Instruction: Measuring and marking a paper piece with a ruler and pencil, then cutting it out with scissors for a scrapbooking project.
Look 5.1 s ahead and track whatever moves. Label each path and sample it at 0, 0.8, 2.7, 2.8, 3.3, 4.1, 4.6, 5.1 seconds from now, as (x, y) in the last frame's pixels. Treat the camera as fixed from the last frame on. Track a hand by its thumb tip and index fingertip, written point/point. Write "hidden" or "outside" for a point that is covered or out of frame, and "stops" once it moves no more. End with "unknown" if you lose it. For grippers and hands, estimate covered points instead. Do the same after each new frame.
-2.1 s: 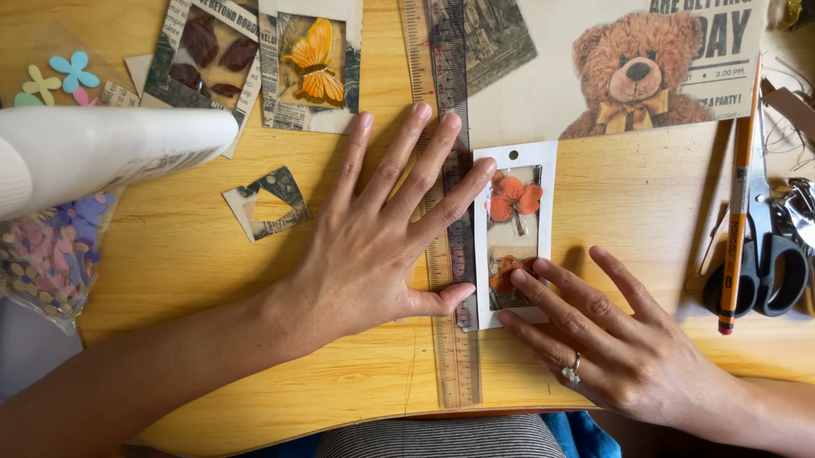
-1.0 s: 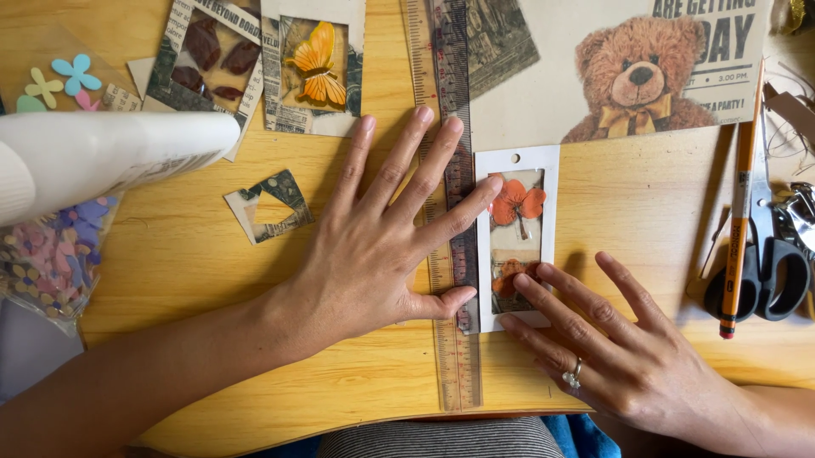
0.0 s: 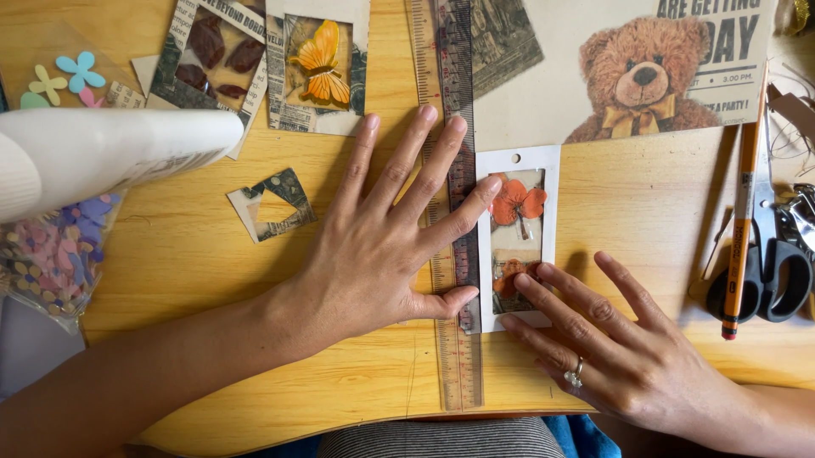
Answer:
white bookmark frame with orange flowers: (517, 238) (518, 240) (618, 260) stops
orange pencil: (742, 212) (742, 212) hidden (699, 326) (533, 394) (541, 387) stops
left hand: (489, 299)/(503, 175) (490, 299)/(505, 176) (474, 313)/(467, 153) (475, 314)/(468, 152) (473, 314)/(473, 165) (463, 318)/(476, 173) stops

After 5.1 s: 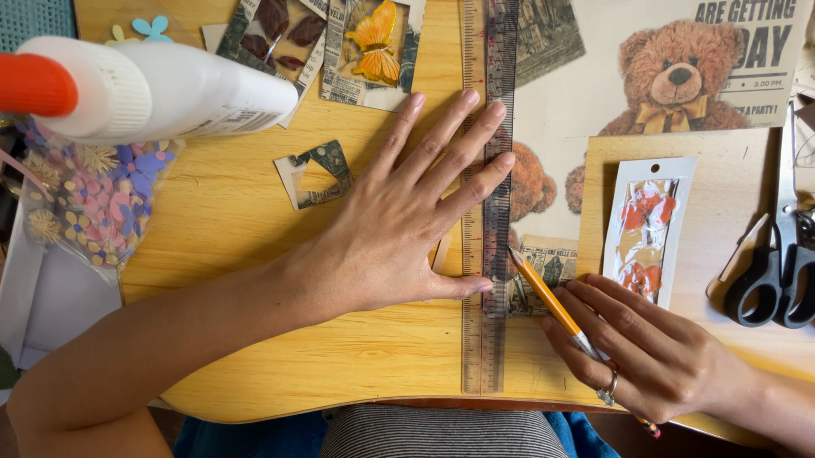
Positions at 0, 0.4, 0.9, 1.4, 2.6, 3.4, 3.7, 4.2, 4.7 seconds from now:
clear plastic ruler: (486, 186) (488, 185) (487, 184) (488, 183) (488, 182) (491, 195) (464, 206) (484, 215) (505, 238)
orange pencil: (579, 336) (587, 342) (589, 344) (612, 305) (625, 331) (563, 392) (730, 340) (692, 269) (645, 270)
left hand: (493, 294)/(517, 151) (495, 297)/(506, 139) (497, 298)/(506, 152) (496, 295)/(508, 163) (496, 293)/(506, 166) (494, 291)/(500, 175) (468, 296)/(511, 153) (454, 218)/(480, 139) (492, 199)/(498, 95)
right hand: (567, 346)/(551, 325) (568, 342)/(550, 326) (566, 343)/(549, 324) (601, 304)/(592, 267) (618, 335)/(589, 289) outside/(572, 417) (717, 383)/(702, 329) (726, 285)/(690, 242) (754, 305)/(790, 274)

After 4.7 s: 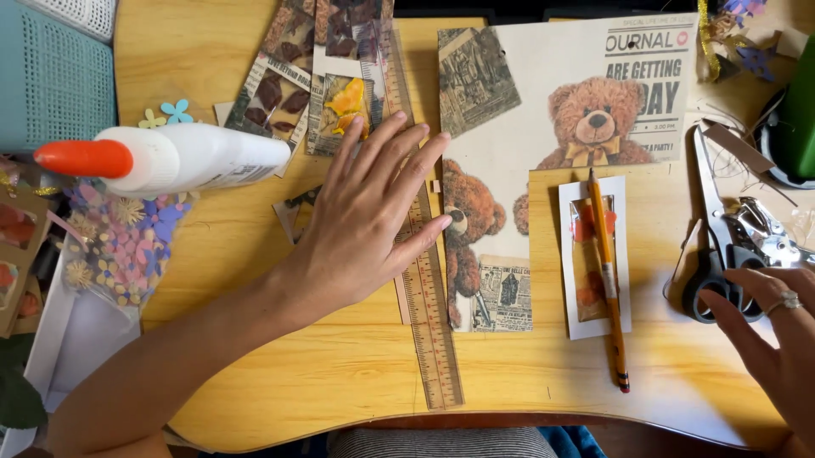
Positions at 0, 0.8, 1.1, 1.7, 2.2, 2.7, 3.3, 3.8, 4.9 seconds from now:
clear plastic ruler: (415, 229) (420, 343) stops
black-handled scissors: (717, 235) (717, 235) (722, 248) (751, 270) (808, 335) (623, 406) (621, 358) (627, 325) (623, 321)
teddy bear print paper: (528, 153) (531, 154) (557, 159) (554, 182) (552, 228) (625, 217) (631, 212) (639, 233) (633, 242)
left hand: (451, 219)/(442, 137) (462, 216)/(457, 150) (485, 230)/(490, 165) (472, 212)/(518, 131) (487, 193)/(467, 275) (532, 195)/(730, 181) (603, 216)/(748, 211) (611, 250)/(801, 235) (623, 245)/outside
right hand: (705, 300)/(730, 269) (715, 311)/(733, 279) (717, 304)/(736, 271) (764, 308)/(775, 258) (804, 352)/(756, 325) outside/(573, 378) (630, 436)/(567, 327) (595, 392)/(578, 305) (580, 375)/(581, 305)

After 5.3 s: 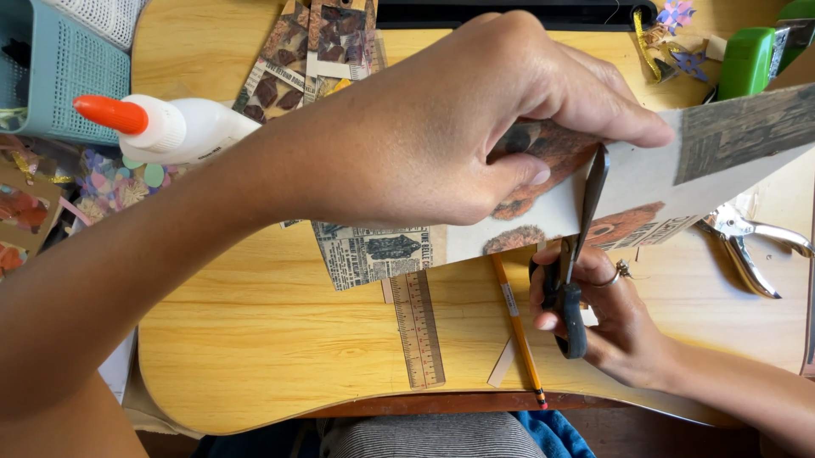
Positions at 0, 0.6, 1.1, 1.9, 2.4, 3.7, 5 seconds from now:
black-handled scissors: (570, 261) (571, 260) (572, 258) (580, 270) (577, 270) (635, 260) (579, 226)
teddy bear print paper: (573, 193) (568, 198) (567, 197) (577, 215) (574, 215) (764, 89) outside
kraft bookmark tag with newsprint: hidden hidden hidden hidden hidden (781, 268) (541, 194)
left hand: (539, 163)/(672, 144) (538, 164)/(667, 140) (532, 162)/(662, 138) (536, 180)/(695, 141) (532, 182)/(700, 147) (665, 84)/outside (564, 144)/outside
right hand: (544, 325)/(541, 261) (543, 320)/(541, 261) (541, 317)/(544, 262) (552, 323)/(566, 262) (550, 318)/(563, 265) (641, 362)/(566, 266) (592, 326)/(508, 248)

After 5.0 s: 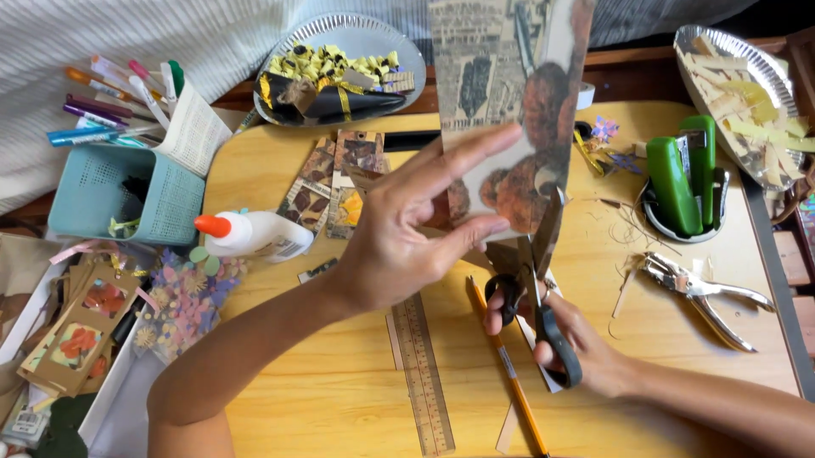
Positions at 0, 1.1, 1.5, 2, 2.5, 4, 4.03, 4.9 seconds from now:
teddy bear print paper: (509, 108) (499, 132) (500, 132) (496, 131) (498, 132) (509, 153) stops
kraft bookmark tag with newsprint: (490, 258) (375, 193) (374, 190) (377, 189) (379, 193) (382, 219) stops
left hand: (505, 228)/(503, 135) (497, 238)/(489, 135) (498, 236)/(491, 136) (496, 235)/(488, 137) (497, 238)/(491, 143) (508, 254)/(506, 162) stops
right hand: (544, 351)/(489, 304) (531, 355)/(492, 318) (538, 358)/(494, 325) (532, 354)/(496, 322) (520, 348)/(499, 323) (520, 344)/(504, 319) (521, 344)/(504, 318) (517, 338)/(506, 320)

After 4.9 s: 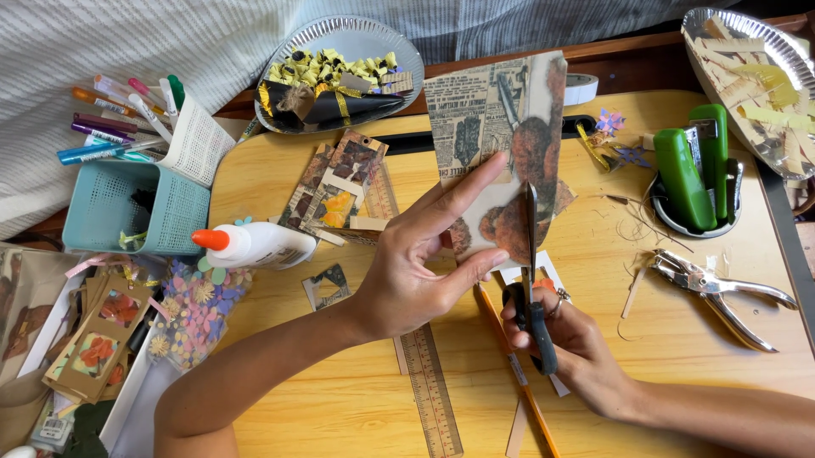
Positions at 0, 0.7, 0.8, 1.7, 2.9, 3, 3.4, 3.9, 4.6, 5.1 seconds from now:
black-handled scissors: (531, 282) (543, 294) (543, 294) (558, 323) (575, 338) (585, 343) (585, 350) (584, 345) (585, 343) (591, 356)
teddy bear print paper: (499, 153) (523, 202) (522, 202) (532, 221) (544, 257) (555, 276) (557, 283) stops
kraft bookmark tag with newsprint: (369, 225) (403, 266) stops
left hand: (502, 254)/(498, 165) (493, 245)/(486, 188) (493, 245)/(486, 188) (506, 265)/(499, 201) (516, 300)/(512, 236) (525, 310)/(526, 252) (527, 315)/(530, 262) (527, 315)/(530, 258) (529, 313)/(533, 259) (530, 320)/(536, 259)
right hand: (518, 339)/(507, 320) (529, 344)/(509, 310) (528, 344)/(508, 309) (532, 347)/(520, 305) (543, 360)/(541, 289) (556, 371)/(551, 327) (555, 366)/(547, 325) (557, 359)/(545, 324) (557, 350)/(549, 322) (558, 359)/(548, 300)

